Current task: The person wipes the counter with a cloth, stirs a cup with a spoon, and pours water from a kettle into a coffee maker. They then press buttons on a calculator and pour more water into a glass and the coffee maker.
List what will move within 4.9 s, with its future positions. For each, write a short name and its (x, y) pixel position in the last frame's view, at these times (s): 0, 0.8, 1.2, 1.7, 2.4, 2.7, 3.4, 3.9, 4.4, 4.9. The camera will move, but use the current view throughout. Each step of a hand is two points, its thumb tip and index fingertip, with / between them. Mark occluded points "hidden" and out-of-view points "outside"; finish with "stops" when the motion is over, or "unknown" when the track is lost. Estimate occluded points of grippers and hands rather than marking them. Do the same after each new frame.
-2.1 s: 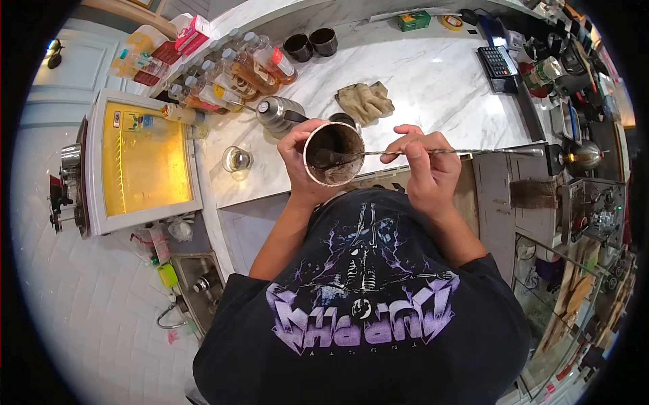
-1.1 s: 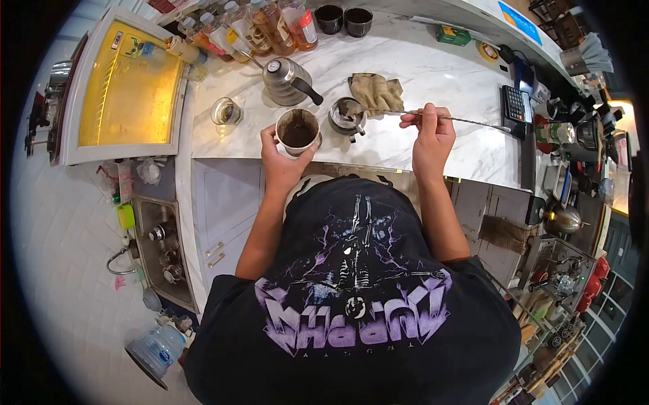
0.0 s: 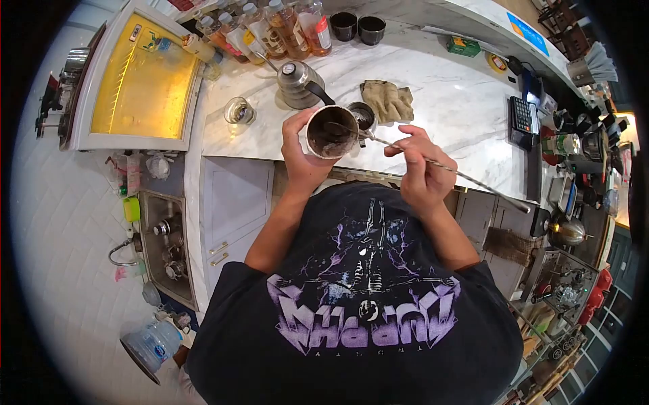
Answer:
white paper cup of coffee grounds: (332, 133) (337, 148) (348, 149) (338, 141) (321, 151) (323, 151) (302, 128) (258, 117) (266, 119) (280, 116)
long twisted metal bar spoon: (424, 159) (418, 182) (436, 151) (421, 135) (419, 131) (417, 145) (367, 166) (288, 156) (293, 159) (333, 140)
left hand: (343, 142)/(311, 112) (349, 151)/(312, 129) (355, 152)/(326, 128) (346, 155)/(321, 129) (331, 164)/(304, 143) (333, 165)/(305, 143) (317, 139)/(281, 109) (271, 127)/(238, 98) (275, 130)/(248, 95) (280, 135)/(269, 101)
right hand: (402, 147)/(399, 150) (379, 168)/(384, 171) (410, 141)/(398, 146) (431, 123)/(416, 131) (403, 120)/(394, 122) (398, 131)/(393, 130) (342, 150)/(339, 151) (262, 139)/(264, 138) (269, 138)/(267, 139) (340, 132)/(326, 134)

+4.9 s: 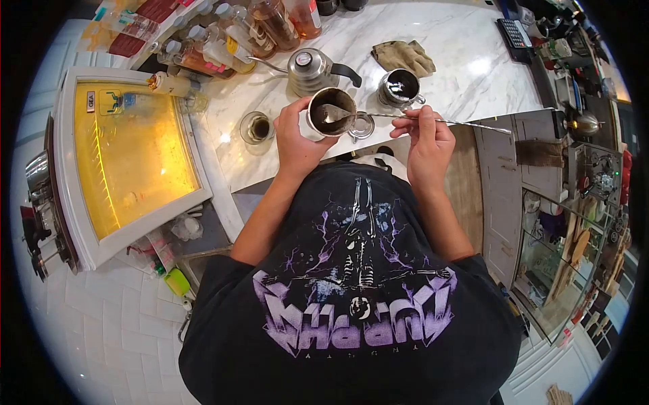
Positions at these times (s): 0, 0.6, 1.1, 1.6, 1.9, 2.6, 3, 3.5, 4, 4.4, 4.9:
white paper cup of coffee grounds: (331, 112) (331, 110) (324, 106) (329, 108) (325, 115) (338, 110) (357, 100) (365, 108) (379, 111) (378, 121) (285, 115)
long twisted metal bar spoon: (418, 118) (465, 111) (446, 120) (448, 127) (414, 135) (424, 110) (485, 99) (460, 107) (501, 96) (405, 71) (280, 41)
left hand: (337, 133)/(311, 100) (340, 129)/(313, 102) (333, 126)/(305, 100) (338, 126)/(312, 96) (335, 131)/(306, 99) (349, 129)/(322, 96) (374, 122)/(344, 94) (385, 126)/(354, 105) (395, 125)/(366, 105) (393, 135)/(363, 115) (307, 127)/(268, 118)
right hand: (424, 108)/(403, 114) (468, 106)/(454, 104) (438, 109)/(433, 105) (452, 116)/(434, 111) (378, 119)/(373, 124) (418, 99)/(403, 107) (500, 93)/(480, 93) (451, 96)/(449, 96) (503, 89)/(487, 89) (397, 89)/(397, 90) (275, 62)/(275, 62)

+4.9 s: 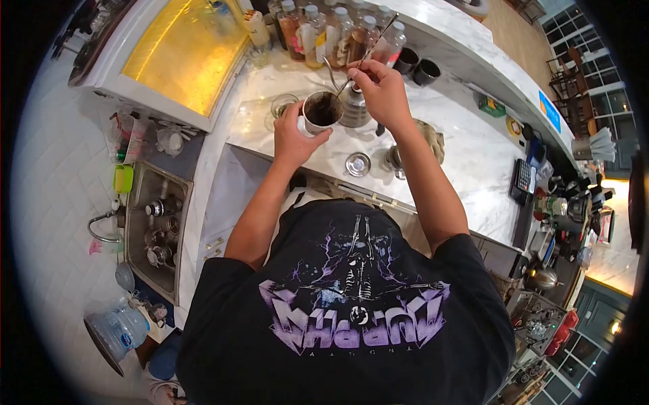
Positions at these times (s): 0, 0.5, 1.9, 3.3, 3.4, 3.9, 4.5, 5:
white paper cup of coffee grounds: (320, 111) (270, 72) (278, 75) stops
long twisted metal bar spoon: (362, 61) (285, 43) (284, 54) stops
steel gooseneck kettle: (353, 104) (353, 104) (353, 101) (403, 184) (407, 207) (400, 238) (408, 236) (416, 236)
left hand: (328, 131)/(309, 104) (273, 83)/(261, 70) (264, 130)/(253, 108) (327, 166)/(328, 146) (330, 167)/(333, 146) (334, 180)/(343, 151) stops
right hand: (349, 70)/(347, 71) (282, 43)/(284, 46) (369, 111)/(380, 115) (419, 224)/(416, 243) (416, 242)/(415, 265) (407, 261)/(400, 280) (412, 250)/(407, 271) (420, 248)/(416, 271)

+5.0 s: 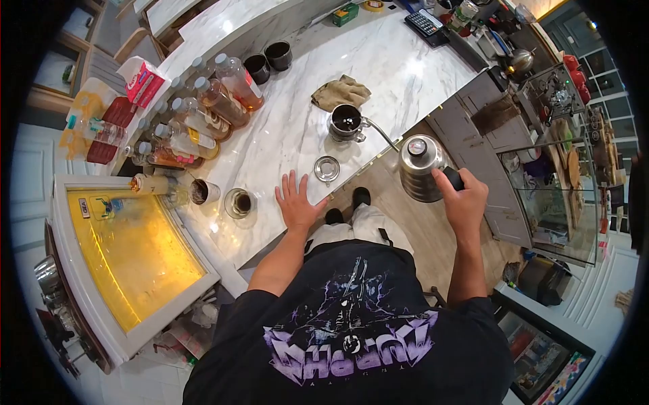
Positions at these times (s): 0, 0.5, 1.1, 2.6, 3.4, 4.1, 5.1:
right hand: (436, 172)/(453, 188) (439, 172)/(460, 189) (438, 171)/(457, 183) (433, 171)/(451, 186) (433, 168)/(453, 183) (431, 166)/(446, 176) (432, 176)/(445, 180)

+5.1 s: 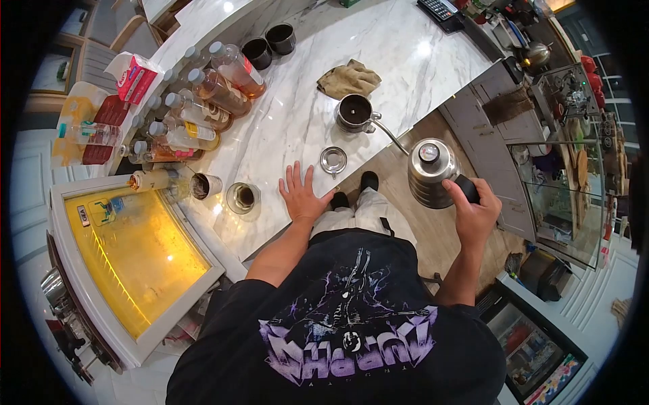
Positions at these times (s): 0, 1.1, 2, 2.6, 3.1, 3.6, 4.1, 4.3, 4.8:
steel gooseneck kettle: (433, 173) (422, 170) (423, 165) (419, 162) (425, 167) (429, 166) (427, 166) (427, 164) (425, 158)
right hand: (446, 182)/(460, 186) (434, 178)/(448, 182) (436, 172)/(450, 175) (431, 169)/(447, 173) (436, 175)/(452, 179) (440, 174)/(455, 177) (438, 173)/(453, 177) (439, 171)/(454, 175) (439, 165)/(453, 168)

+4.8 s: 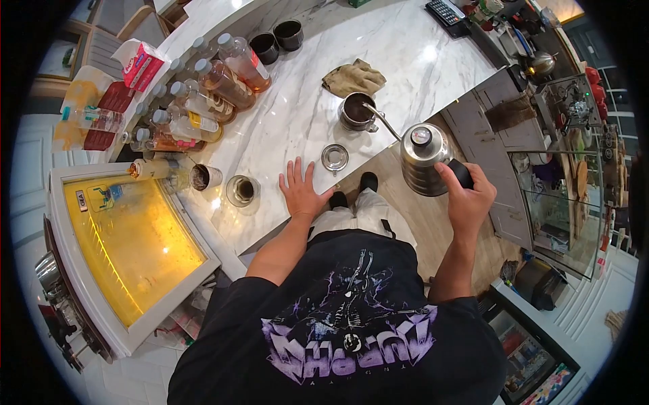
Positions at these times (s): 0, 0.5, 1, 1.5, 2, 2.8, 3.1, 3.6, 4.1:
steel gooseneck kettle: (427, 158) (432, 167) (433, 166) (425, 170) (435, 170) (434, 168) (426, 173) (431, 165) (419, 165)
right hand: (440, 165)/(454, 169) (448, 172)/(459, 178) (448, 171)/(460, 177) (441, 176)/(452, 182) (454, 175)/(464, 181) (453, 174)/(463, 180) (447, 178)/(457, 183) (449, 169)/(459, 176) (439, 168)/(450, 175)

